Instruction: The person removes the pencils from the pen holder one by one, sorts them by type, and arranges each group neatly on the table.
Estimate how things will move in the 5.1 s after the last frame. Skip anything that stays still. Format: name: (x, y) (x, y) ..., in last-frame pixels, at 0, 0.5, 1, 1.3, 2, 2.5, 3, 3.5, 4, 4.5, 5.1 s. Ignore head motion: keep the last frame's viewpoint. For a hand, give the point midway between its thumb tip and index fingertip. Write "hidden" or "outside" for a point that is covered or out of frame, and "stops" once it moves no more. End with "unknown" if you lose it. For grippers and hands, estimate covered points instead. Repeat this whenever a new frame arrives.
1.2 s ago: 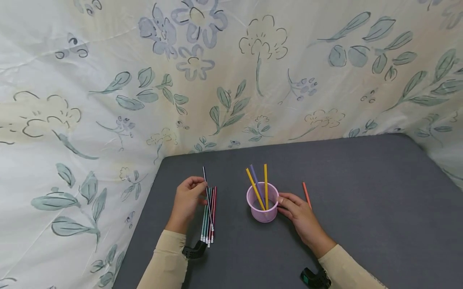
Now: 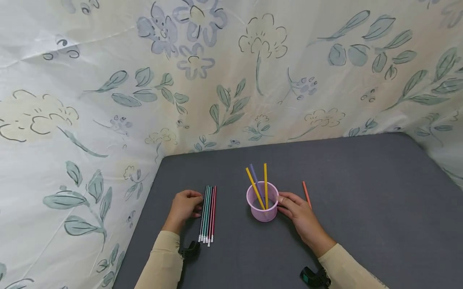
left hand: (202, 198) (206, 194) (225, 193) (242, 197) (251, 200) stops
right hand: (278, 196) (278, 196) (278, 196) (277, 197) (278, 198) (278, 196) (278, 196) (281, 193) (276, 185) (269, 179) (267, 178)

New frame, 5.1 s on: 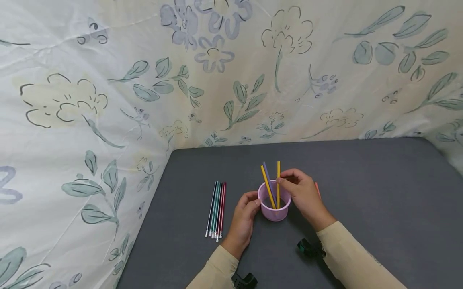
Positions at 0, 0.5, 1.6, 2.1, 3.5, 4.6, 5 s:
yellow pencil with blue eraser: (279, 185) (285, 182) (302, 175) (311, 176) (331, 196) (329, 212) (329, 212)
right hand: (280, 177) (290, 171) (309, 165) (317, 164) (331, 183) (334, 193) (333, 188)

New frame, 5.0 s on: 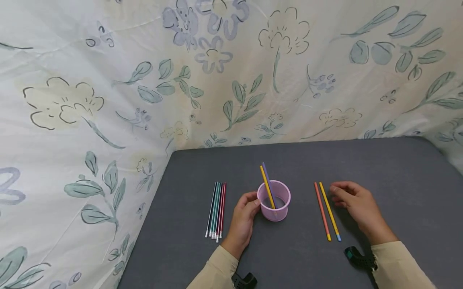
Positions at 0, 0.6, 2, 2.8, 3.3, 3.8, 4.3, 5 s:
purple pencil: (269, 184) (269, 184) (269, 184) (269, 184) (274, 183) (279, 183) (286, 176) (296, 171)
right hand: (333, 186) (327, 185) (292, 183) (276, 180) (276, 184) (281, 181) (287, 175) (301, 169)

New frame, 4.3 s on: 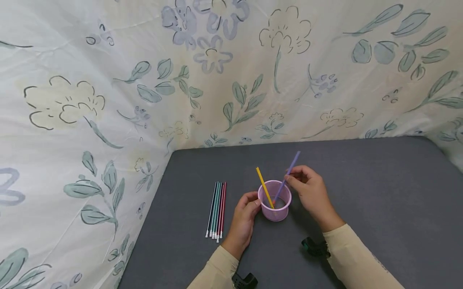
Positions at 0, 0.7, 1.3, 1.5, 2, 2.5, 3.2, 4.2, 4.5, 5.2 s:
purple pencil: (287, 177) (297, 172) (305, 173) (311, 171) (319, 169) (329, 176) (333, 179) (337, 199) (337, 202) (334, 210)
right hand: (288, 175) (302, 169) (312, 169) (318, 168) (326, 166) (334, 174) (339, 174) (337, 190) (337, 194) (339, 193)

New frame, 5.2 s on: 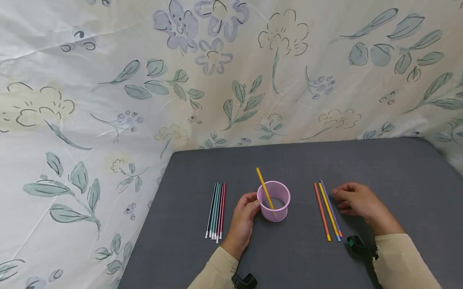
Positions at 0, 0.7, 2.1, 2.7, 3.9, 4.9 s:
yellow pencil with blue eraser: (265, 189) (265, 189) (265, 189) (265, 189) (279, 183) (288, 177)
right hand: (336, 192) (332, 184) (288, 181) (278, 179) (281, 177) (293, 169)

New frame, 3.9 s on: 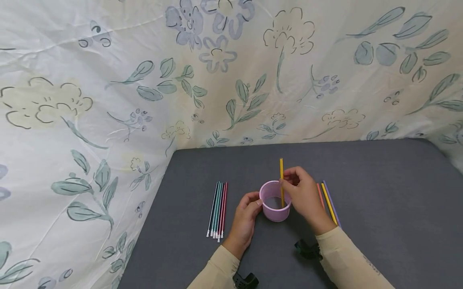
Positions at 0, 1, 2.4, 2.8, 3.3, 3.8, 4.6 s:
yellow pencil with blue eraser: (282, 183) (291, 177) (315, 175) (318, 177) (326, 184) (333, 192) (340, 208)
right hand: (284, 177) (297, 169) (322, 166) (324, 169) (331, 174) (335, 180) (339, 195)

